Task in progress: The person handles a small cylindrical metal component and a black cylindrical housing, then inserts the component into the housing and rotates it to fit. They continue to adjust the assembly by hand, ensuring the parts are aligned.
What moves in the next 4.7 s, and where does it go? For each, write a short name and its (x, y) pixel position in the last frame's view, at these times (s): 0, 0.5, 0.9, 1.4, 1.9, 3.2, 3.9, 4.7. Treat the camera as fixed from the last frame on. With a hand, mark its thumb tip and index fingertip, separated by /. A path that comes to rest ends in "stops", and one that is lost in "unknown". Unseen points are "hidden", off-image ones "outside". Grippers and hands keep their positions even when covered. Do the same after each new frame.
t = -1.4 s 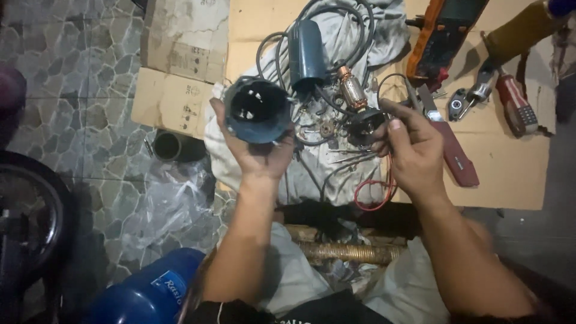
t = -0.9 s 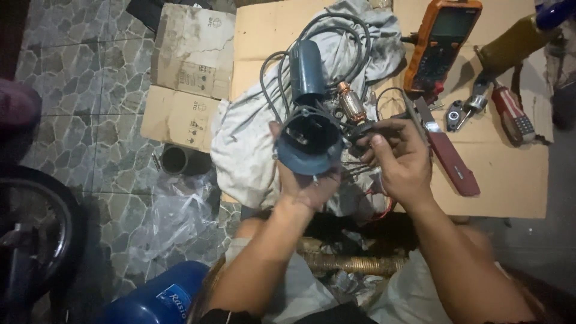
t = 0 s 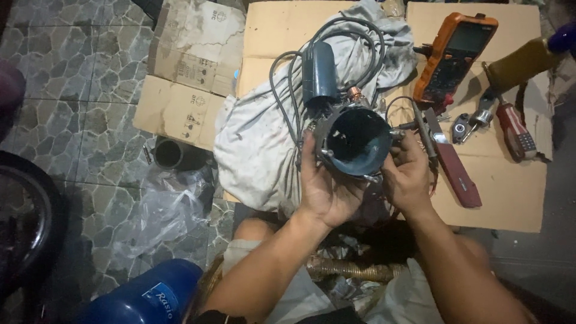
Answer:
dark blue-black cylindrical motor housing: (353, 140) (355, 139) (352, 145) (332, 148) (311, 145) (341, 147) (338, 147) (344, 152)
left hand: (304, 135)/(348, 138) (307, 129)/(348, 128) (312, 136)/(340, 132) (290, 129)/(327, 124) (276, 121)/(312, 123) (357, 148)/(325, 124) (345, 141)/(343, 136) (366, 160)/(354, 131)
right hand: (381, 148)/(378, 134) (382, 151)/(379, 137) (376, 154)/(379, 142) (369, 160)/(370, 138) (378, 177)/(369, 171) (347, 213)/(347, 200) (351, 203)/(348, 192) (345, 214)/(363, 198)

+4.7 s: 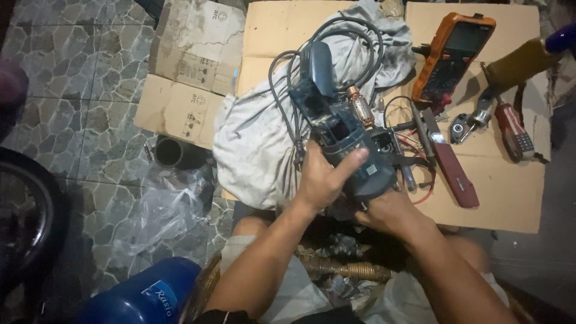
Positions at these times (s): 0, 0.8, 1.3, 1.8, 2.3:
dark blue-black cylindrical motor housing: (347, 148) (328, 144) (386, 179) (372, 178) (378, 184)
left hand: (369, 157)/(357, 128) (291, 108)/(324, 116) (358, 136)/(366, 131) (340, 189)/(352, 132) (353, 198)/(360, 155)
right hand: (347, 211)/(365, 194) (364, 171)/(370, 148) (362, 183)/(386, 144) (362, 185)/(372, 147) (364, 188)/(371, 152)

